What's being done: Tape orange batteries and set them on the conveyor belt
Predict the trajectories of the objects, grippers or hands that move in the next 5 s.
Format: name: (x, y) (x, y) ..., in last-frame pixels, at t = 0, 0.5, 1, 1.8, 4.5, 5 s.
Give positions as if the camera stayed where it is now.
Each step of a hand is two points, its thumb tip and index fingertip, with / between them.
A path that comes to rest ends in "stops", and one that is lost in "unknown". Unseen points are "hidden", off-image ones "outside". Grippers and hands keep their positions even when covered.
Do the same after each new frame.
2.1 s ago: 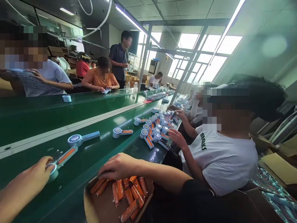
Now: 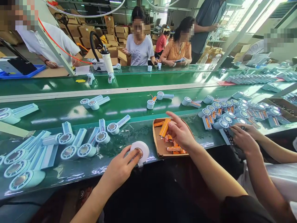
white tape roll: (140, 152) (148, 165) (145, 170) (165, 164) hidden hidden
orange battery: (165, 127) (154, 151) (152, 170) outside hidden hidden
left hand: (131, 158)/(140, 155) (140, 172)/(145, 168) (134, 175)/(143, 179) (156, 170)/(166, 166) (169, 96)/(168, 93) (152, 103)/(154, 104)
right hand: (169, 122)/(165, 116) (159, 155)/(153, 146) (158, 168)/(151, 160) (192, 168)/(192, 160) unknown

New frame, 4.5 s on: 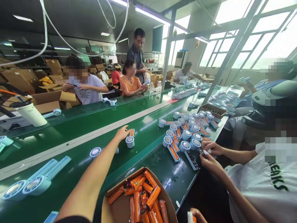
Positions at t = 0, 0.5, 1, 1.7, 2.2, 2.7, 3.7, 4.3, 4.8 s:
light blue fan housing: (99, 152) (110, 151) (116, 161) (120, 158) (122, 155) (119, 156) (133, 146) stops
orange battery: hidden hidden (134, 177) (125, 152) (126, 152) (125, 153) (138, 139) stops
orange battery: hidden hidden hidden hidden hidden hidden hidden (131, 215) outside
left hand: (129, 135)/(126, 131) (106, 157)/(110, 156) (117, 158)/(115, 156) (121, 156)/(120, 153) (124, 151)/(122, 148) (125, 150)/(123, 146) outside outside outside

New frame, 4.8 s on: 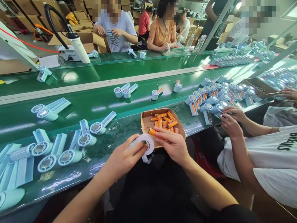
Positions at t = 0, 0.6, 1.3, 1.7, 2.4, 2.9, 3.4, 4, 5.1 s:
white tape roll: (144, 144) (147, 147) (151, 146) (116, 143) (117, 145) (117, 145) (117, 145) (117, 145) (133, 141)
light blue fan housing: (129, 91) (129, 91) (129, 91) (129, 91) (141, 97) (143, 100) (146, 99) (147, 96) (163, 91)
orange battery: (155, 133) (157, 143) (169, 136) (205, 127) (166, 104) (149, 93) (150, 97) (165, 94) (165, 94)
left hand: (137, 151)/(147, 148) (139, 150)/(145, 150) (153, 152)/(156, 147) (115, 148)/(116, 140) (145, 99)/(143, 98) (146, 99)/(144, 98) (148, 96)/(146, 95) (144, 95)/(145, 93) (129, 149)/(133, 145)
right hand: (155, 139)/(152, 135) (157, 149)/(149, 136) (161, 141)/(165, 132) (206, 129)/(211, 120) unknown

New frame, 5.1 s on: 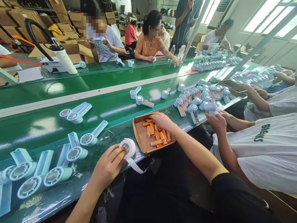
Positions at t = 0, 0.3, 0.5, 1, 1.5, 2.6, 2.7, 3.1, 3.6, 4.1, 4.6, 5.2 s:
white tape roll: (127, 148) (128, 149) (135, 150) (140, 156) (145, 150) (109, 149) (109, 149) (109, 149) (109, 149) (109, 149) hidden hidden
light blue fan housing: (135, 92) (135, 92) (135, 92) (135, 92) (135, 92) (129, 94) (128, 102) (129, 105) (130, 105) (132, 106) (134, 105) (137, 104)
orange battery: hidden (152, 125) (150, 134) (149, 150) (155, 134) (183, 109) (166, 96) (130, 98) (130, 103) (130, 104) (134, 103) (141, 104)
left hand: (123, 157)/(128, 152) (122, 157)/(130, 153) (125, 157)/(135, 155) (132, 160)/(137, 159) (148, 157)/(149, 153) (127, 102)/(128, 100) (125, 109)/(125, 107) (128, 107)/(129, 107) (134, 102)/(132, 102) (137, 101)/(135, 100) (139, 100)/(137, 101) (139, 100)/(141, 100)
right hand: (154, 120)/(149, 119) (150, 131)/(151, 123) (149, 145)/(147, 132) (146, 160)/(158, 152) (159, 130)/(162, 128) (180, 115)/(185, 112) (165, 103)/(168, 99) (131, 104)/(132, 100) (134, 109)/(133, 105) (131, 109)/(135, 108) (140, 107)/(138, 106) (143, 104)/(142, 104)

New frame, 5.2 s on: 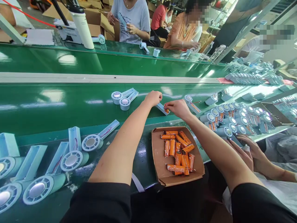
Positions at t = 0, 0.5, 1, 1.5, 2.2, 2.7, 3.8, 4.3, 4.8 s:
white tape roll: hidden hidden hidden (112, 165) (134, 174) (149, 178) (164, 181) (165, 179) (116, 144)
light blue fan housing: (160, 107) (162, 107) (166, 104) (192, 100) stops
orange battery: (167, 110) (166, 107) (170, 106) (198, 101) stops
orange battery: hidden hidden hidden hidden hidden (199, 153) outside (222, 197) (256, 189)
left hand: (159, 100)/(161, 101) (161, 101)/(164, 101) (169, 97)/(166, 96) (111, 179)/(116, 169) (133, 188)/(137, 184) (148, 193)/(152, 188) (163, 193)/(165, 190) (183, 198)/(180, 190) (131, 148)/(134, 141)
right hand: (165, 107)/(162, 106) (165, 109)/(161, 106) (180, 102)/(176, 99) (213, 204)/(208, 215) (179, 161)/(176, 153) (184, 150)/(181, 143) (188, 207)/(174, 186) (187, 179)/(180, 161) (225, 175)/(219, 152)

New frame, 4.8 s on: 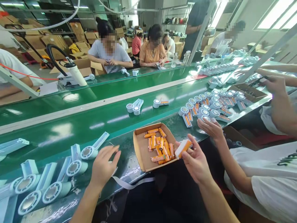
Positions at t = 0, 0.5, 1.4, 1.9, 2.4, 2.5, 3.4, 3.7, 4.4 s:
white tape roll: (108, 151) (109, 157) (112, 170) (112, 170) (112, 170) (112, 170) (121, 166) (121, 166) (136, 166)
light blue fan housing: (138, 108) (142, 106) (128, 121) (129, 120) (129, 118) (129, 119) (134, 121) stops
orange battery: (184, 148) (210, 162) (131, 114) (133, 117) (135, 118) (135, 118) (138, 118) stops
left hand: (118, 149)/(120, 144) (140, 112)/(142, 109) (130, 120)/(129, 118) (133, 118)/(132, 116) (136, 116)/(134, 114) (136, 114)/(134, 112) (116, 178)/(119, 174) (116, 177)/(123, 172) (126, 176)/(137, 173)
right hand: (182, 149)/(183, 135) (206, 163)/(203, 151) (130, 119)/(128, 113) (136, 122)/(131, 117) (133, 125)/(133, 122) (133, 121)/(131, 118) (127, 212)/(132, 221) (158, 154)/(155, 149) (160, 148)/(159, 143)

